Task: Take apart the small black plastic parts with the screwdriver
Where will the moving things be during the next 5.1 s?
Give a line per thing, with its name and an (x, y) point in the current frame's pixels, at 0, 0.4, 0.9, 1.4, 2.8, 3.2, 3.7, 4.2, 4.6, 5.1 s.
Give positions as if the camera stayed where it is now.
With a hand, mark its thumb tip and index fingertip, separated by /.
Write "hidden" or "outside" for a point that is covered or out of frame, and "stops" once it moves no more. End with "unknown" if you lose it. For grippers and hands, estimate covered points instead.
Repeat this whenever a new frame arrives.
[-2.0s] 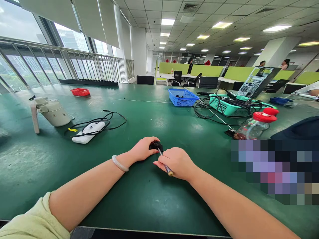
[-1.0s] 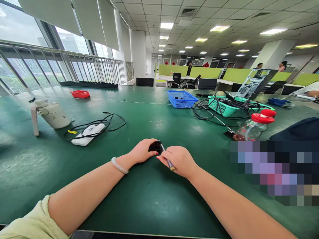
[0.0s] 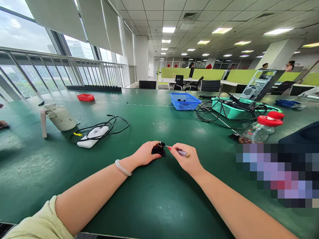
small screwdriver with clear handle: (178, 151) (180, 146) (182, 143) (177, 146) (174, 147) (171, 148) (176, 145) (183, 139) (181, 142) (178, 144)
small black plastic insert: (162, 144) (166, 145) (166, 146) (169, 146) (169, 146) (169, 146) (169, 146) (169, 146) (169, 146) (165, 150)
left hand: (160, 157)/(162, 146) (160, 157)/(164, 147) (161, 156)/(165, 149) (161, 157)/(165, 150) (161, 158)/(165, 151) (162, 159)/(166, 152) (161, 154)/(166, 145) (153, 145)/(158, 142) (153, 149)/(157, 148) (164, 157)/(167, 145)
right hand: (169, 147)/(173, 156) (173, 141)/(175, 148) (178, 137)/(180, 143) (173, 143)/(176, 147) (178, 147)/(174, 139) (171, 150)/(169, 141) (177, 144)/(177, 139) (183, 138)/(184, 135) (181, 140)/(180, 136) (179, 142)/(178, 138)

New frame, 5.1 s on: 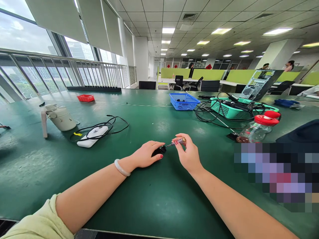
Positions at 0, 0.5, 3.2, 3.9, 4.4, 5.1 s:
small screwdriver with clear handle: (175, 143) (174, 144) (179, 151) stops
black plastic square housing: (159, 152) (156, 154) (85, 155) stops
small black plastic insert: (163, 149) (160, 152) (82, 143) (81, 151) (84, 149) hidden
left hand: (162, 156)/(165, 144) (158, 157)/(165, 150) (80, 141)/(83, 138) (84, 150)/(87, 146) (85, 145)/(86, 144) (93, 145)/(85, 153)
right hand: (177, 141)/(176, 137) (175, 142)/(175, 138) (186, 133)/(179, 141) stops

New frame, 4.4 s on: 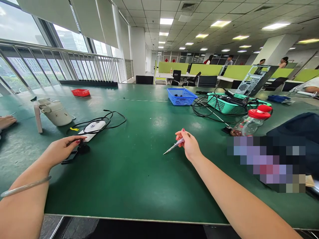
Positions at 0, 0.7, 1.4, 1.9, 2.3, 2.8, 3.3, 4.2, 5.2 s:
small screwdriver with clear handle: (176, 144) (177, 144) (176, 144) (176, 144) (176, 144) (176, 144) (176, 144) (177, 134) (165, 151)
black plastic square housing: (84, 149) (84, 149) (84, 149) (84, 149) (85, 147) (85, 146) (88, 146) (157, 143) (158, 144)
thin black plastic frame: (69, 158) (69, 158) (69, 158) (68, 147) (81, 146) hidden hidden hidden hidden
left hand: (82, 139)/(83, 139) (90, 139)/(82, 148) (71, 144)/(66, 144) (71, 146)/(73, 138) (84, 147)/(88, 138) (84, 147)/(88, 137) (88, 148)/(92, 137) (158, 144)/(161, 136) (158, 146)/(161, 142)
right hand: (182, 127)/(177, 135) (181, 127)/(176, 135) (181, 127)/(175, 135) (180, 128)/(175, 136) (180, 128)/(175, 136) (180, 128)/(175, 137) (180, 128)/(175, 137) (176, 133)/(178, 132) (165, 154)/(162, 155)

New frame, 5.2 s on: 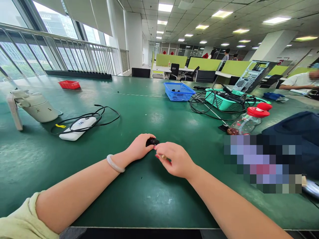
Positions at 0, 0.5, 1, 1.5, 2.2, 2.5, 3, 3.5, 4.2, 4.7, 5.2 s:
small screwdriver with clear handle: (160, 153) (152, 166) (162, 154) (160, 153) (175, 136) (166, 139) (172, 137) (165, 138) (168, 135) stops
right hand: (159, 156)/(156, 158) (150, 171)/(149, 171) (157, 156)/(158, 155) (157, 156)/(157, 156) (175, 135)/(172, 138) (163, 137)/(163, 141) (171, 134)/(174, 132) (165, 138)/(163, 130) (170, 133)/(169, 126) (168, 137)/(165, 129) (165, 136)/(165, 131)

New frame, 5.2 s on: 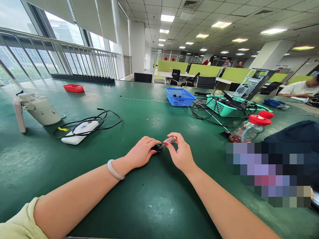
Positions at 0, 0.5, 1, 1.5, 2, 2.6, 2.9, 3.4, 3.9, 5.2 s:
small screwdriver with clear handle: (168, 141) (185, 134) (178, 139) (175, 143) (181, 141) (180, 142) (179, 142) (178, 143) (177, 143) (175, 145)
black plastic square housing: (158, 148) (155, 150) (155, 150) (154, 150) (103, 153) (86, 142) (82, 142) (80, 146) (79, 146) (82, 146)
small black plastic insert: (170, 142) (170, 142) (160, 146) hidden hidden hidden hidden (74, 141) (71, 142) hidden
thin black plastic frame: (157, 145) (150, 143) hidden hidden hidden hidden hidden hidden (65, 157) hidden
left hand: (155, 151)/(161, 145) (149, 144)/(151, 141) (160, 153)/(162, 142) (157, 152)/(158, 151) (108, 153)/(109, 151) (86, 144)/(92, 138) (81, 141)/(87, 137) (77, 144)/(77, 139) (74, 144)/(76, 140) (77, 145)/(84, 141)
right hand: (167, 142)/(168, 137) (187, 132)/(188, 130) (180, 136)/(181, 133) (178, 138)/(179, 136) (185, 136)/(186, 134) (183, 136)/(185, 134) (182, 136)/(184, 134) (180, 138)/(181, 135) (178, 138)/(180, 135) (176, 140)/(178, 137)

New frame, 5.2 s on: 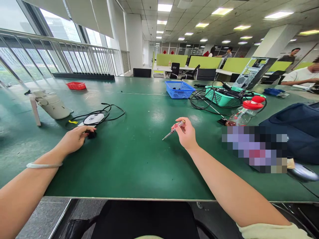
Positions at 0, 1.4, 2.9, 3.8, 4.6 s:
small screwdriver with clear handle: (173, 129) (173, 130) (155, 145) (155, 148) (153, 145)
black plastic square housing: (92, 135) (88, 134) (153, 137) stops
left hand: (88, 134)/(93, 131) (92, 132)/(90, 125) (153, 141)/(158, 130) (153, 140)/(156, 134) (152, 140)/(156, 134)
right hand: (174, 124)/(176, 122) (172, 127)/(173, 124) (156, 155)/(151, 158) (152, 163)/(155, 162) (152, 161)/(153, 159)

